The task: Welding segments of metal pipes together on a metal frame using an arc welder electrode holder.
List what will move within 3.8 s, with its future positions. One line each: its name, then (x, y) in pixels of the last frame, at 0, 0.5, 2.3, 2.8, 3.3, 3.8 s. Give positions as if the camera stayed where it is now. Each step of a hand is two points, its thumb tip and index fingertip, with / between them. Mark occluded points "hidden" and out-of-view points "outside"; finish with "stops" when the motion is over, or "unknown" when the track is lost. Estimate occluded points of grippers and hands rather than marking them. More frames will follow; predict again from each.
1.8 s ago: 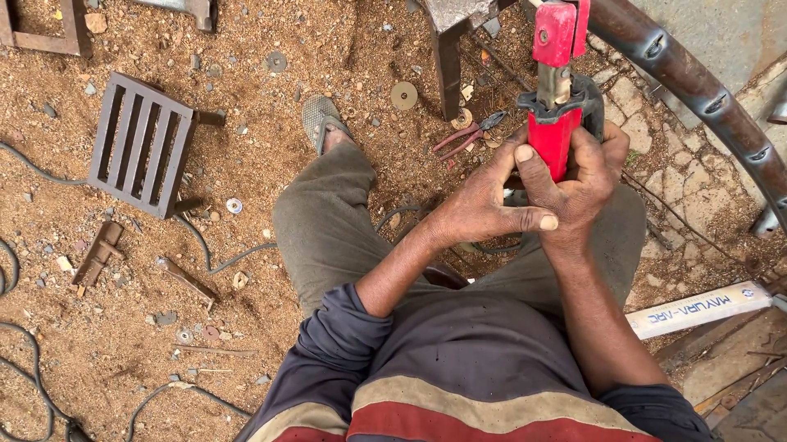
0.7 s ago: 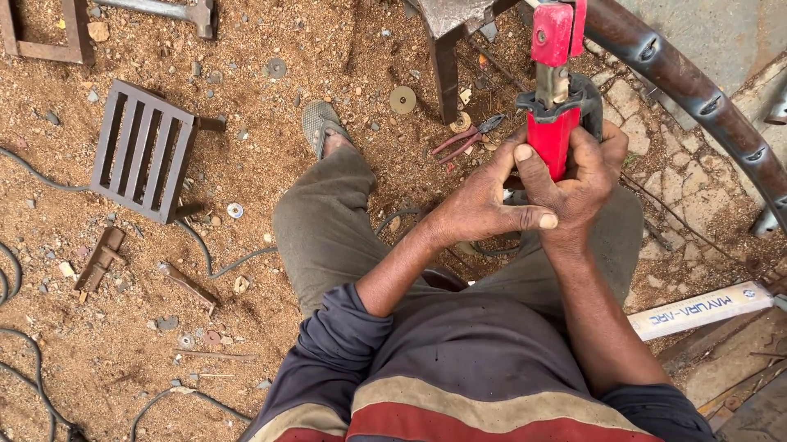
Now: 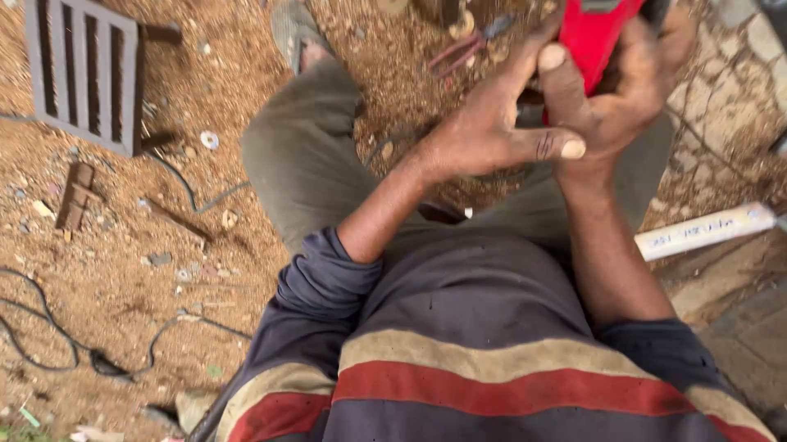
red electrode holder with welding rod: (598, 25) (591, 47) (644, 165) (580, 208) (586, 160) (587, 109)
left hand: (571, 159)/(553, 21) (567, 168)/(548, 38) unknown
right hand: (545, 57)/(595, 31) (545, 74)/(600, 27) (610, 204)/(639, 191) (559, 237)/(593, 214) (562, 202)/(591, 178) (564, 146)/(575, 143)

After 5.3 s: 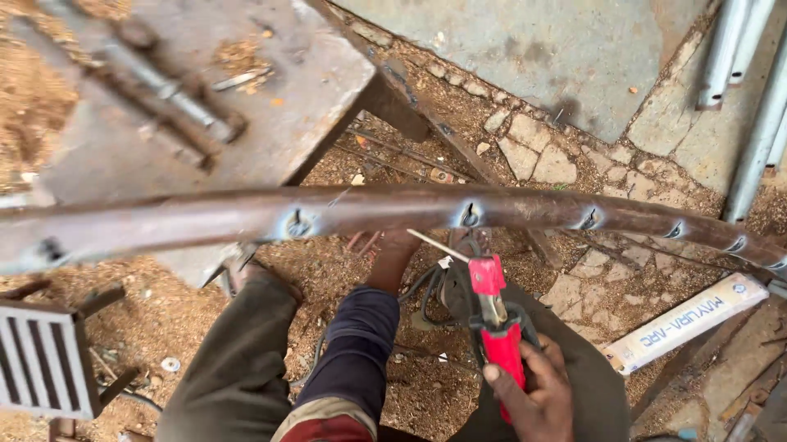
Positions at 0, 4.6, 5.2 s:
red electrode holder with welding rod: (497, 325) (359, 324) (373, 354)
right hand: (493, 371)/(502, 343) (363, 396)/(401, 339) (373, 410)/(403, 350)

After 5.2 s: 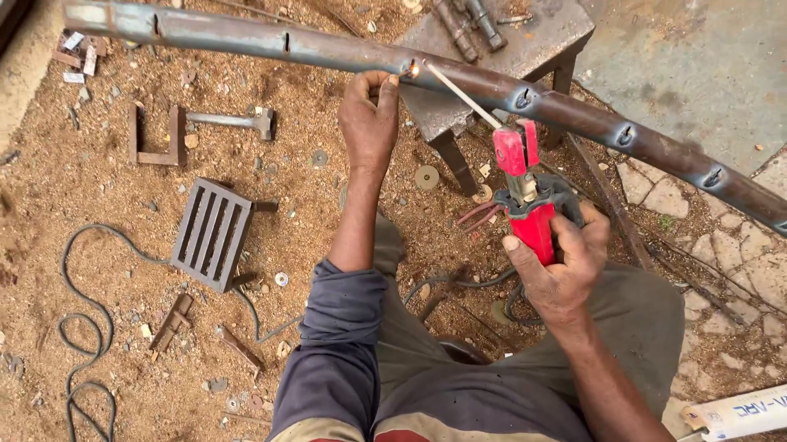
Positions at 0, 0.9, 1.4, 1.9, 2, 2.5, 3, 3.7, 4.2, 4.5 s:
red electrode holder with welding rod: (526, 199) (544, 207) (524, 198) (514, 180) (514, 180) (521, 178) (513, 175) (513, 176) (512, 176) (521, 173)
right hand: (505, 243)/(545, 209) (512, 234)/(550, 200) (495, 226)/(532, 192) (494, 233)/(532, 201) (494, 232)/(533, 202) (496, 228)/(534, 200) (493, 221)/(530, 199) (493, 222)/(530, 201) (493, 220)/(530, 199) (501, 220)/(534, 195)

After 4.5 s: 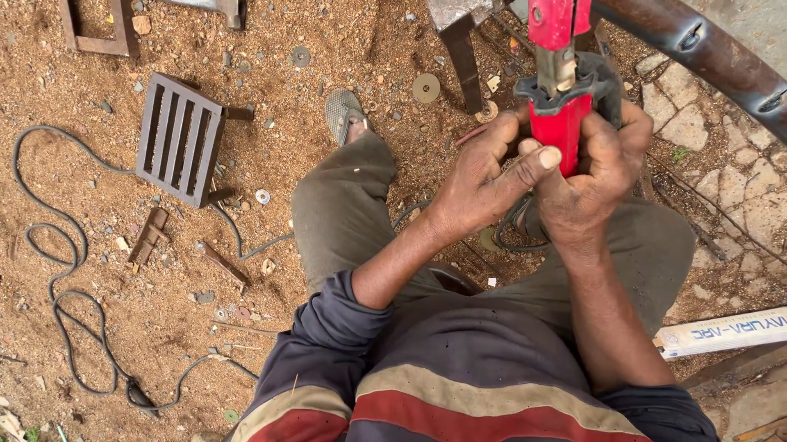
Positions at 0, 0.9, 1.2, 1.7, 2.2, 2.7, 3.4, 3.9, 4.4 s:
red electrode holder with welding rod: (557, 88) (541, 87) (544, 89) (541, 87) (542, 87) (546, 91) (571, 107) (563, 106) (563, 103)
left hand: (549, 161)/(546, 119) (545, 159)/(537, 112) (545, 162)/(535, 109) (545, 161)/(533, 109) (546, 158)/(535, 109) (548, 163)/(537, 116) (567, 171)/(544, 101) (560, 169)/(536, 101) (559, 166)/(536, 97)
right hand: (525, 150)/(566, 118) (511, 146)/(557, 119) (511, 145)/(558, 123) (509, 144)/(556, 118) (510, 143)/(558, 118) (512, 146)/(564, 120) (538, 130)/(578, 98) (525, 126)/(573, 97) (525, 124)/(572, 96)

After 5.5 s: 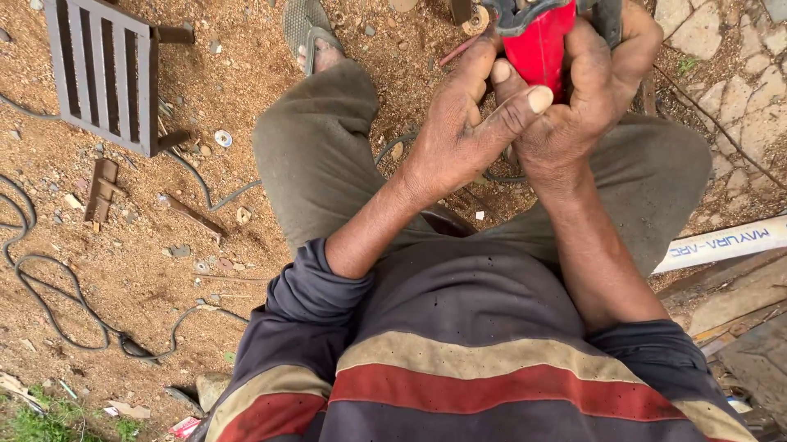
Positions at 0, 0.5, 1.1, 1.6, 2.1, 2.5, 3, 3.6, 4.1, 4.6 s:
red electrode holder with welding rod: (537, 31) (531, 14) (529, 15) outside outside (557, 0) outside outside outside outside
left hand: (541, 108)/(520, 44) (542, 113)/(529, 53) (533, 120)/(511, 52) (519, 126)/(490, 33) (537, 111)/outside (545, 102)/outside (522, 95)/outside (510, 81)/outside (516, 62)/outside (527, 106)/outside
right hand: (492, 70)/(561, 19) (495, 80)/(553, 40) (494, 86)/(552, 41) (483, 78)/(527, 35) (505, 29)/outside (502, 21)/outside (480, 27)/outside (468, 23)/outside (503, 22)/outside (504, 33)/outside

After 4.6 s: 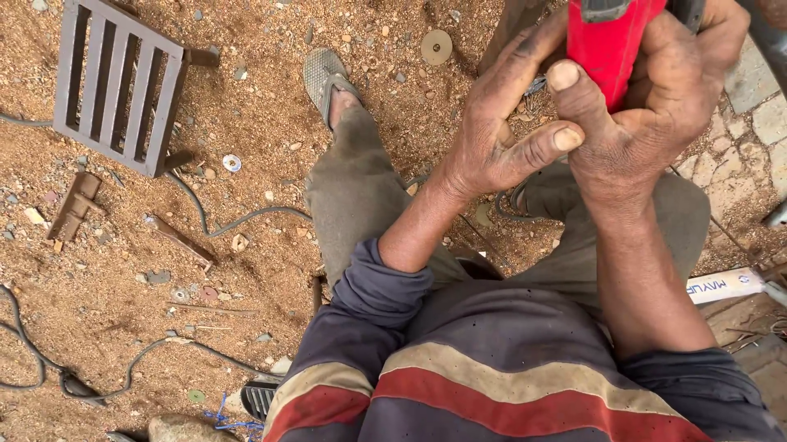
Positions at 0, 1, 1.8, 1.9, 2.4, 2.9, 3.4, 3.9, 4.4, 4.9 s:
red electrode holder with welding rod: (609, 34) (587, 20) (604, 34) (603, 33) (592, 4) (598, 14) (582, 7) (576, 8) (595, 18) (575, 9)
left hand: (574, 142)/(558, 26) (566, 152)/(549, 41) (576, 163)/(555, 36) (573, 162)/(554, 37) (567, 161)/(538, 43) (568, 169)/(551, 53) (563, 163)/(543, 48) (562, 162)/(539, 46) (566, 168)/(546, 52) (564, 159)/(542, 47)
right hand: (557, 80)/(614, 29) (535, 101)/(602, 44) (545, 96)/(612, 30) (543, 95)/(610, 25) (530, 95)/(592, 42) (535, 101)/(598, 47) (529, 103)/(584, 54) (528, 100)/(583, 52) (534, 106)/(591, 56) (525, 102)/(583, 53)

